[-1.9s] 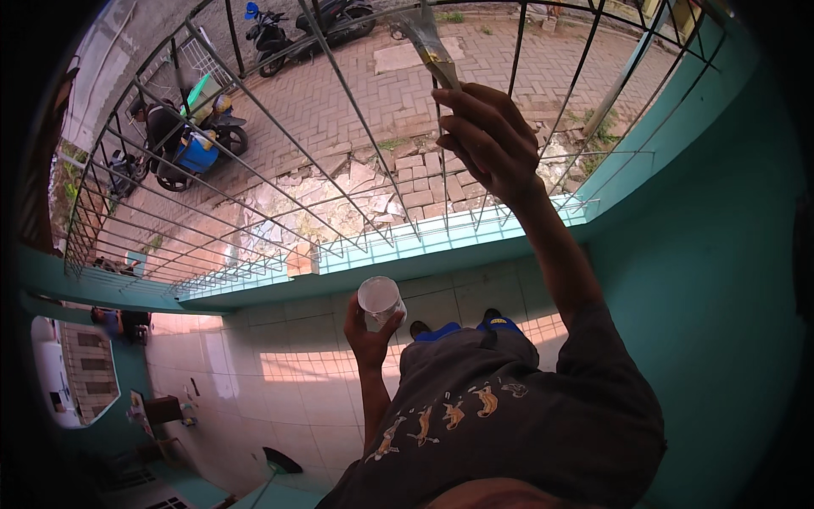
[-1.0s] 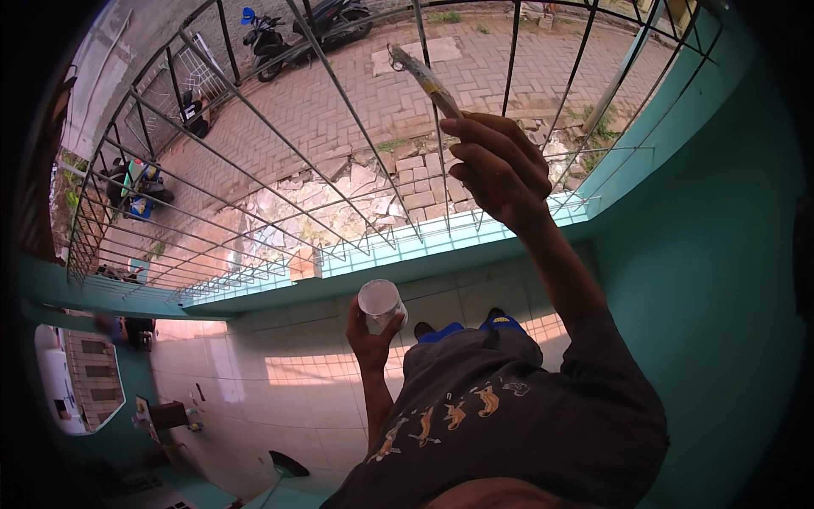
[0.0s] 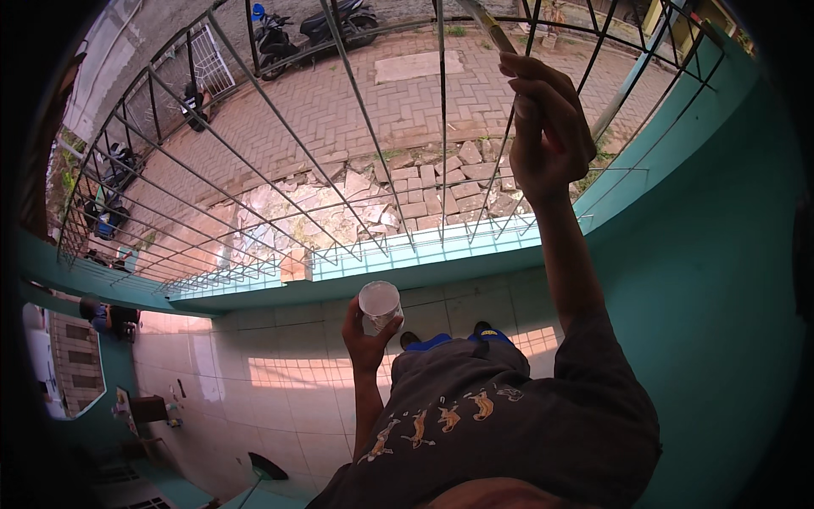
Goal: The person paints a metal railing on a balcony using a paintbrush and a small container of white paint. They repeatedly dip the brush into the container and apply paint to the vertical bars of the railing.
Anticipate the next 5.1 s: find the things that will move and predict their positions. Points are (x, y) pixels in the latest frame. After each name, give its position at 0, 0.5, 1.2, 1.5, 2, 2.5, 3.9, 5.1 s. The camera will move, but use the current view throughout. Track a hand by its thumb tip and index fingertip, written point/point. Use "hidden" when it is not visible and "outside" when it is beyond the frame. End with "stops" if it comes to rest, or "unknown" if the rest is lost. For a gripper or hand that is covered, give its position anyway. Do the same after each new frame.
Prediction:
paintbrush: (491, 24) (490, 66) (481, 84) (452, 110) (460, 87) (437, 126) (439, 150) (441, 160)
right hand: (494, 94)/(509, 78) (497, 122)/(512, 109) (488, 136)/(502, 122) (442, 180)/(458, 166) (442, 163)/(463, 151) (430, 195)/(438, 186) (445, 207)/(457, 195) (442, 215)/(457, 203)

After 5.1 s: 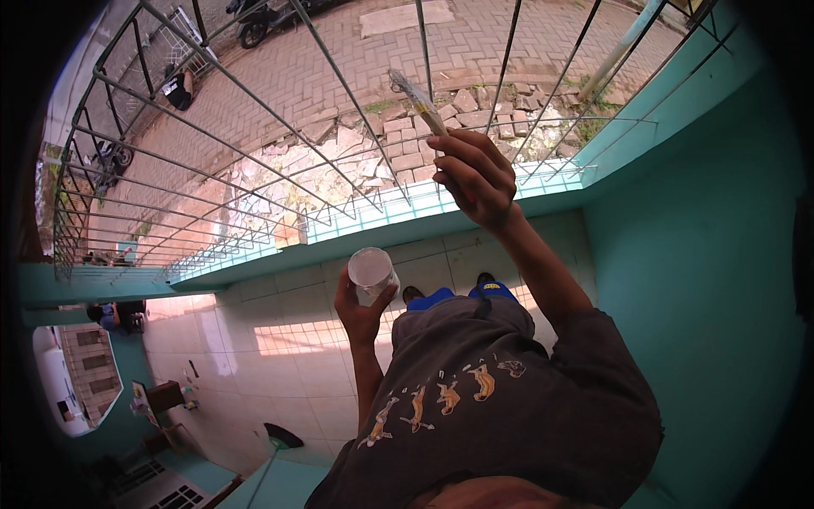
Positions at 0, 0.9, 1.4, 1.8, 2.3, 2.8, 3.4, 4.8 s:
paintbrush: (424, 108) (431, 94) (447, 81) (448, 62) (423, 78) (427, 69) (421, 35) outside
right hand: (430, 169)/(445, 156) (432, 164)/(445, 152) (455, 141)/(467, 131) (471, 119)/(481, 110) (433, 146)/(450, 133) (436, 137)/(451, 127) (435, 114)/(452, 101) outside

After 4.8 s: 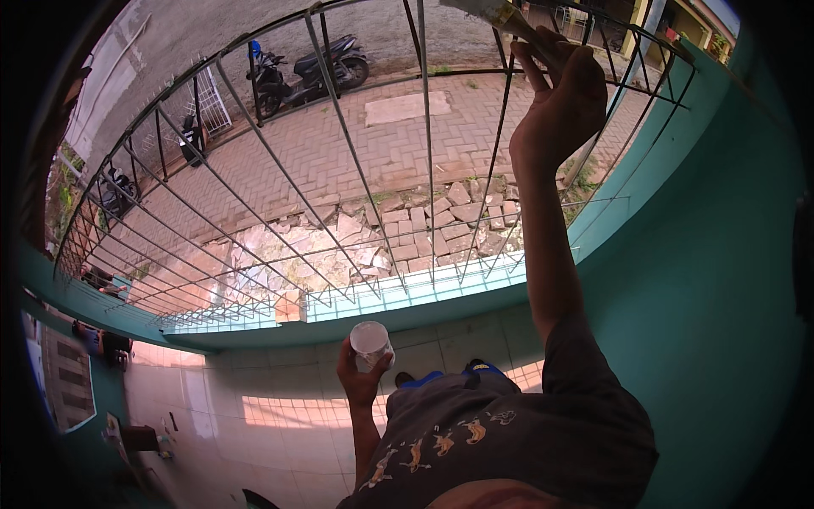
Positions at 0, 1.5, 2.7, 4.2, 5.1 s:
paintbrush: (509, 18) (479, 44) (502, 22) hidden (470, 8)
right hand: (581, 52)/(555, 42) (466, 105)/(475, 92) (481, 81)/(489, 64) (545, 39)/(549, 22) (501, 43)/(498, 24)

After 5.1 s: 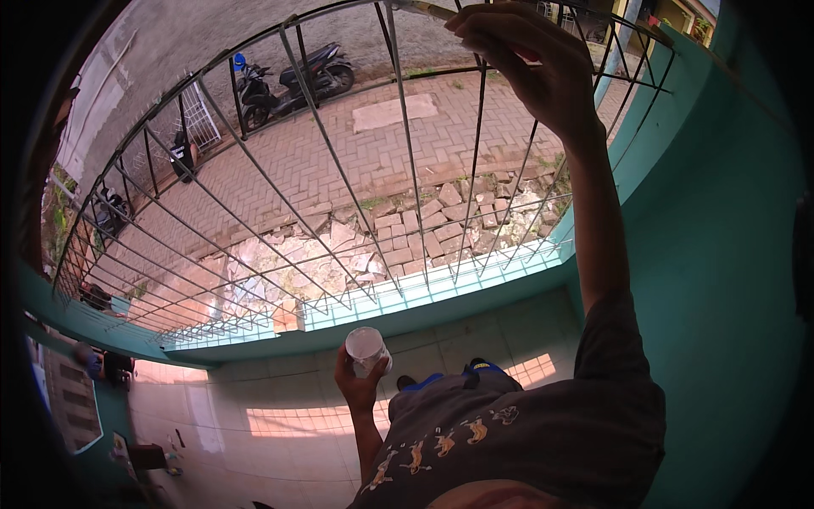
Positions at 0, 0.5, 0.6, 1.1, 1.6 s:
paintbrush: (435, 11) (441, 11) (443, 10) (448, 10) (506, 8)
right hand: (468, 43)/(464, 24) (495, 7)/outside (520, 1)/outside outside (580, 18)/(556, 9)

